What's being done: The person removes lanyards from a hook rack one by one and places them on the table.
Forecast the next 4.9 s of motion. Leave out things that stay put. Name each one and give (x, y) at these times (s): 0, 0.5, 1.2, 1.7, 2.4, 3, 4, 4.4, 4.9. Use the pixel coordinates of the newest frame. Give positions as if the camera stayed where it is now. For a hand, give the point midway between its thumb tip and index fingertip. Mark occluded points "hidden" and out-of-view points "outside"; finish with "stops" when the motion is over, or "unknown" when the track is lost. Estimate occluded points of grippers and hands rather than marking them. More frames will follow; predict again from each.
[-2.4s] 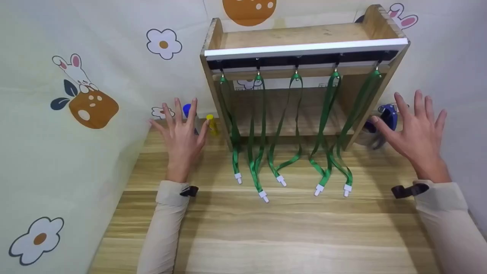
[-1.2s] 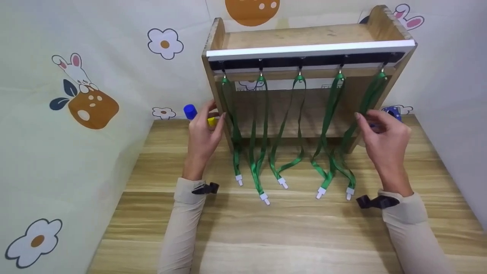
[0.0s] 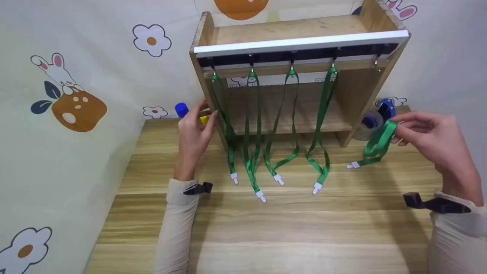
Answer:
green lanyard with white clip: (379, 142) (370, 159) (378, 158) (376, 161) (368, 164) stops
green lanyard with white clip: (319, 128) (319, 128) (319, 128) (319, 128) (319, 128) (319, 128) (333, 130) (331, 144) (331, 160)
right hand: (390, 127) (378, 153) (388, 146) (374, 150) (379, 145) (329, 121) (348, 102) (333, 129) (332, 145)

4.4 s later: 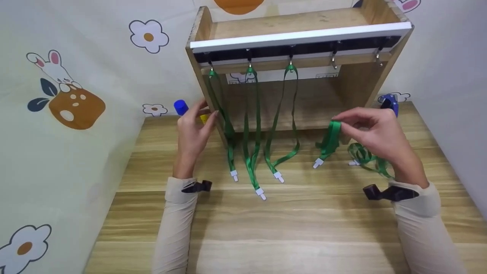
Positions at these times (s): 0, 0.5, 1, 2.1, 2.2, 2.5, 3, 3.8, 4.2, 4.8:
green lanyard with white clip: (331, 141) (331, 156) (329, 161) (327, 162) (327, 162) (319, 165) stops
green lanyard with white clip: (283, 124) (283, 124) (283, 124) (283, 124) (283, 124) (283, 124) (283, 124) (277, 122) (286, 125) (289, 158)
right hand: (334, 125) (333, 141) (335, 148) (331, 154) (331, 153) (332, 150) (328, 143) (275, 112) (287, 103) (286, 140)

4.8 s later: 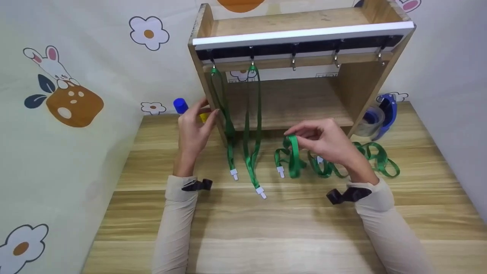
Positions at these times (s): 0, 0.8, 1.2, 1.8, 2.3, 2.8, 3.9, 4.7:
green lanyard with white clip: (291, 156) (296, 139) (299, 132) (296, 161) (289, 165) (286, 160) stops
right hand: (287, 139) (297, 120) (304, 112) (295, 153) (292, 156) (299, 149) (320, 123) (365, 100)

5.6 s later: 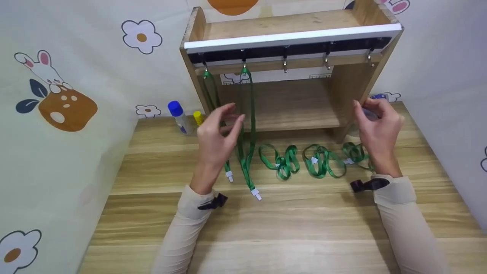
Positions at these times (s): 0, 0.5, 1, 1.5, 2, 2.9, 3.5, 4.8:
green lanyard with white clip: (247, 135) (256, 132) (254, 123) (250, 126) (246, 143) (240, 135) (250, 159) (248, 169)
left hand: (236, 113) (254, 126) (249, 119) (243, 120) (244, 125) (235, 108) (251, 141) (248, 166)

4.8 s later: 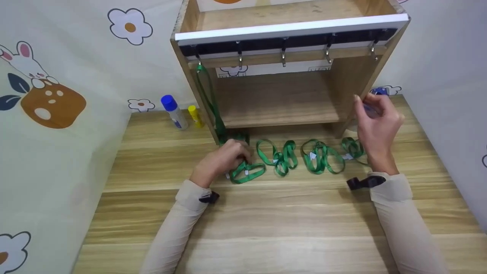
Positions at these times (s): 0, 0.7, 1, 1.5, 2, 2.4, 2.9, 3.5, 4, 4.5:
green lanyard with white clip: (219, 122) (219, 122) (219, 122) (219, 122) (216, 126) (209, 141) (192, 125) (188, 133) (202, 155) (205, 156)
left hand: (245, 162) (240, 151) (232, 135) (208, 112) (209, 115) (189, 107) (164, 97) (169, 110) (192, 141) (200, 152)

